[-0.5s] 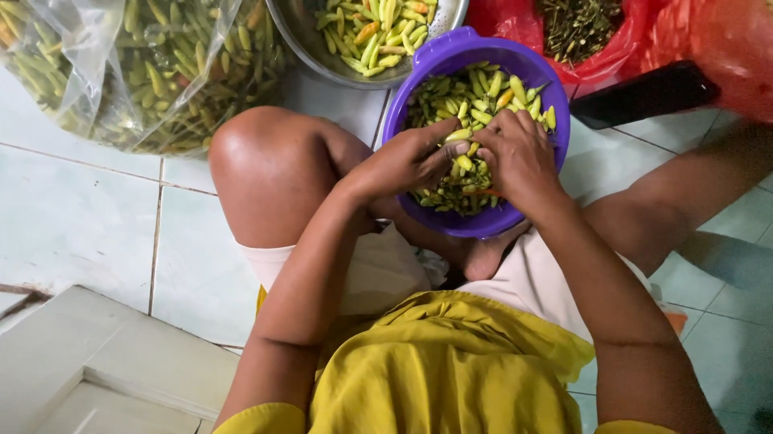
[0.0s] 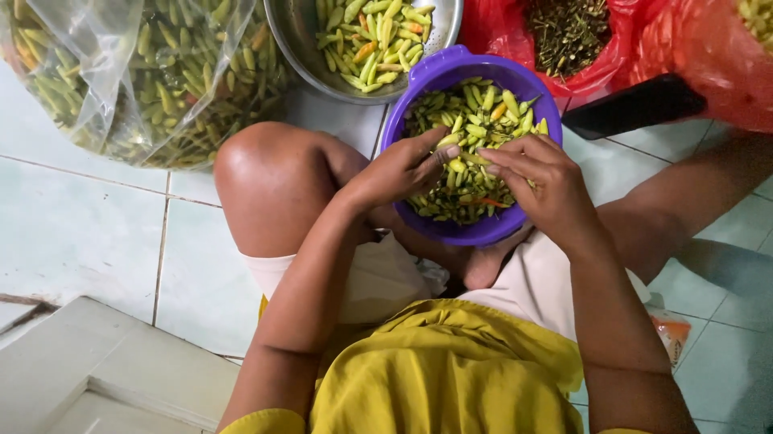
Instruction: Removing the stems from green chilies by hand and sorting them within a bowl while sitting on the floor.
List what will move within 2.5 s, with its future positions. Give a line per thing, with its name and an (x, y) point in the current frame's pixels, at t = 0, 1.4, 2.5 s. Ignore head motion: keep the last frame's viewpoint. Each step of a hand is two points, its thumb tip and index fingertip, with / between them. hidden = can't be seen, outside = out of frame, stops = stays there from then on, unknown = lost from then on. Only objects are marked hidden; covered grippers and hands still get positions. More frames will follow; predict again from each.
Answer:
yellow-orange chili: hidden (491, 153) (471, 152)
left hand: (451, 153)/(455, 149) (450, 145)/(455, 136) (446, 143)/(460, 127)
right hand: (491, 170)/(482, 153) (507, 132)/(508, 117) (484, 159)/(476, 147)

